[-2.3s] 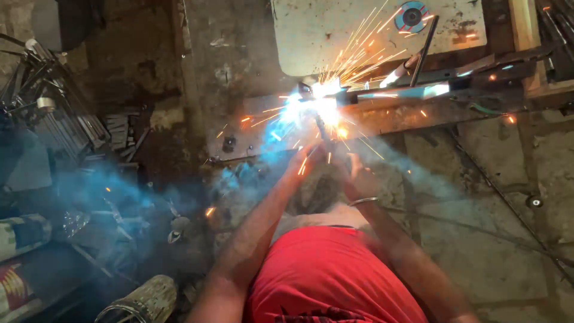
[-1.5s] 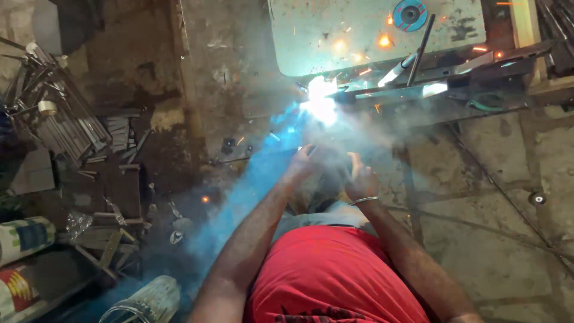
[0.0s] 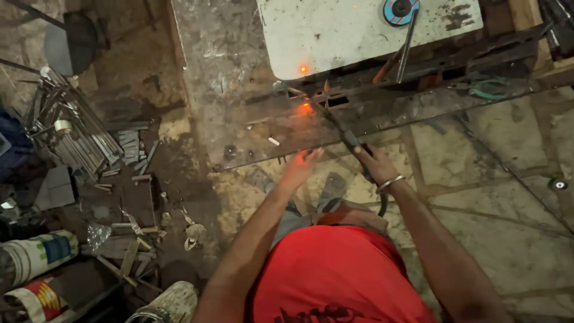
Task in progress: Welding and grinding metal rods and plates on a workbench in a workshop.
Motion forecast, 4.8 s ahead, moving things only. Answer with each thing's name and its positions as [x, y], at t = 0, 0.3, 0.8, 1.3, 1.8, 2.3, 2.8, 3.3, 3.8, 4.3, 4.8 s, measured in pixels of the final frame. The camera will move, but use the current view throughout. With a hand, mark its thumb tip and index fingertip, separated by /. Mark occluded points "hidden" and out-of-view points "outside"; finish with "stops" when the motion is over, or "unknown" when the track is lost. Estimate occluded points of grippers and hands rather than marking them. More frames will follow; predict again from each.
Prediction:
black welding torch with cable: [351, 141] [351, 137] [353, 142] [352, 144] [354, 143] [352, 140] [351, 140] [378, 165] [456, 201] hidden hidden
small metal lever workpiece: [299, 92] hidden hidden hidden [293, 87] [293, 89] [293, 90] [293, 92] [298, 97] [335, 74] [348, 16]
left hand: [320, 152]/[313, 150] [319, 154]/[312, 150] [292, 169]/[294, 166] [284, 130]/[274, 117] [303, 89]/[297, 82] [305, 95]/[296, 88] [300, 98]/[293, 87] [303, 95]/[296, 84] [296, 95]/[289, 79] [346, 74]/[332, 67] [356, 20]/[336, 34]
right hand: [357, 148]/[360, 160] [358, 148]/[357, 157] [360, 149]/[355, 150] [358, 150]/[354, 153] [361, 153]/[358, 156] [360, 149]/[356, 154] [358, 149]/[354, 153] [385, 177]/[382, 182] [470, 208]/[446, 210] unknown

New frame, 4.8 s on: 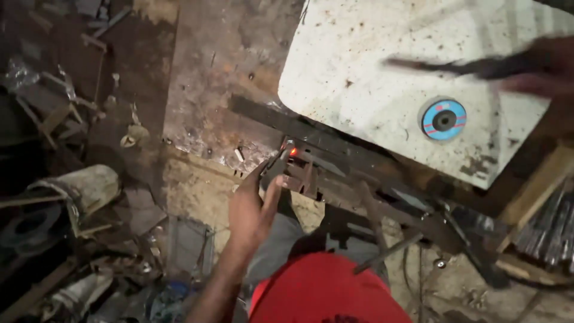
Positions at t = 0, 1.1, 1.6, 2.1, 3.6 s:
small metal lever workpiece: [278, 161] [276, 144] [273, 144] [276, 143] [270, 146]
left hand: [278, 176]/[265, 159] [275, 153]/[262, 150] [274, 152]/[265, 148] [277, 152]/[266, 148] [275, 151]/[262, 144]

